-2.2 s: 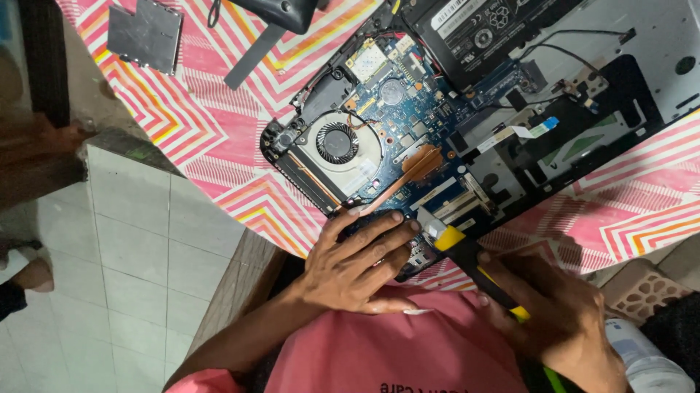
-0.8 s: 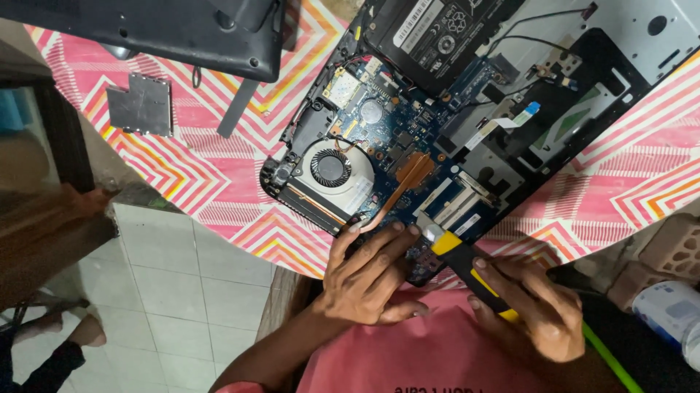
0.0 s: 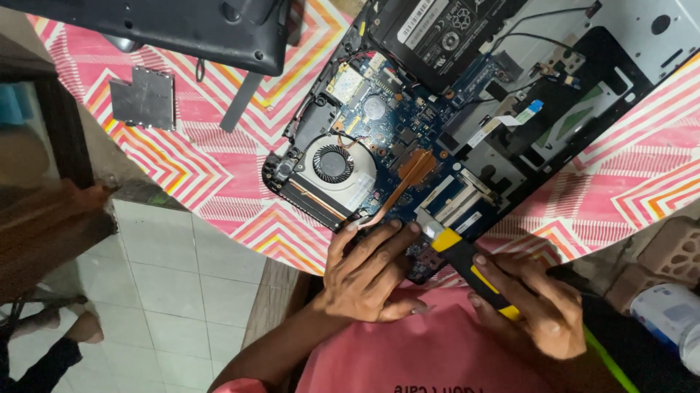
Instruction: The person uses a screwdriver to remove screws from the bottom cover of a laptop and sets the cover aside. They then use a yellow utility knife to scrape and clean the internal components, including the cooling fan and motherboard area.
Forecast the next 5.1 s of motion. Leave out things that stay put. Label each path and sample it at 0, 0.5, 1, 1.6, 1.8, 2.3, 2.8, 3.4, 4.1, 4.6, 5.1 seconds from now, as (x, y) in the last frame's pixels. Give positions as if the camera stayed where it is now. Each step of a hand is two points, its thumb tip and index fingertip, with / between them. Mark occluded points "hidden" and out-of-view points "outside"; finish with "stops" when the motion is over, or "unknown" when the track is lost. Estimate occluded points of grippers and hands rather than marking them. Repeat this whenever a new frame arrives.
yellow and black utility knife: (466, 262) (466, 263) (466, 263) (467, 263) (467, 264) (471, 266) (468, 266) (467, 264) (471, 261) (498, 244) (516, 261)
left hand: (427, 312)/(403, 266) (426, 307)/(400, 265) (426, 306)/(399, 266) (428, 298)/(402, 263) (426, 300)/(400, 265) (429, 301)/(402, 267) (430, 294)/(403, 268) (432, 301)/(402, 265) (440, 304)/(410, 260) (395, 302)/(379, 248) (498, 109)/(510, 9)
right hand: (474, 295)/(483, 261) (474, 294)/(482, 262) (473, 297)/(481, 263) (474, 296)/(483, 262) (477, 297)/(484, 265) (480, 301)/(488, 266) (476, 299)/(484, 265) (474, 295)/(482, 262) (463, 275)/(464, 221) (502, 263)/(483, 205) (481, 249)/(501, 181)

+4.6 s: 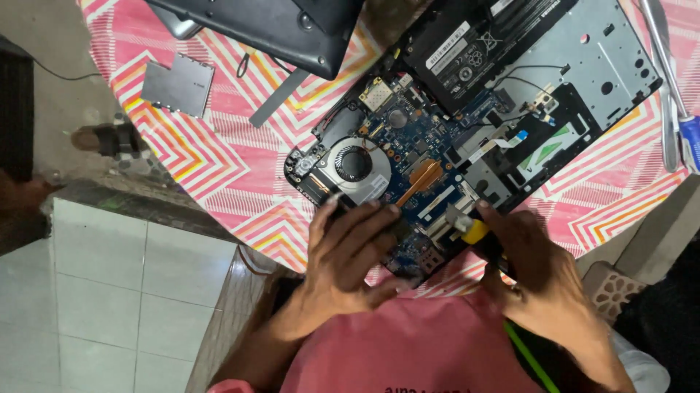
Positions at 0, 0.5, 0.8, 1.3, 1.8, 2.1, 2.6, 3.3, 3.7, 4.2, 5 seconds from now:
yellow and black utility knife: (492, 248) (507, 263) (503, 264) (505, 271) (497, 269) (486, 263) (469, 261) (467, 276) (462, 265) stops
left hand: (413, 287)/(395, 242) (505, 131)/(522, 56) (492, 150)/(507, 66) (480, 151)/(492, 78) (480, 149)/(486, 84) (481, 148)/(484, 84) (479, 151)/(481, 84) stops
right hand: (493, 267)/(482, 212) (477, 253)/(496, 194) (469, 252)/(468, 198) (460, 264)/(447, 223) (444, 255)/(426, 222) (441, 249)/(422, 221) (434, 243)/(423, 218) (443, 266)/(440, 219) (428, 260)/(428, 218) (423, 256)/(418, 214) (424, 255)/(423, 212)

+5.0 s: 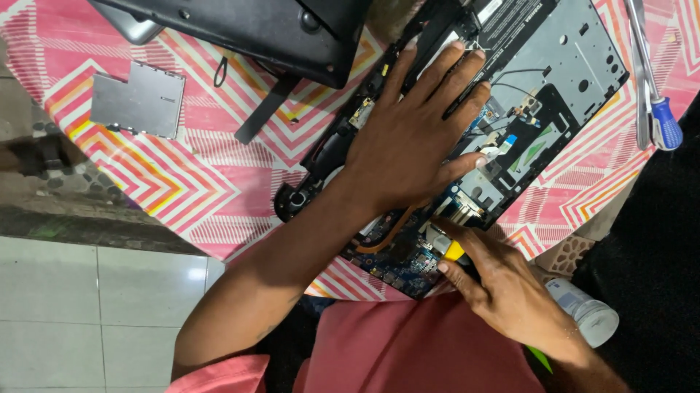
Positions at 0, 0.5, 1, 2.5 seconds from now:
yellow and black utility knife: (479, 269) (478, 272) (480, 271) (500, 267)
left hand: (485, 156)/(487, 88) (483, 157)/(487, 88) (484, 158)/(490, 86) (490, 151)/(490, 117)
right hand: (440, 266)/(433, 220) (446, 263)/(432, 225) (441, 269)/(437, 221) (463, 268)/(486, 219)

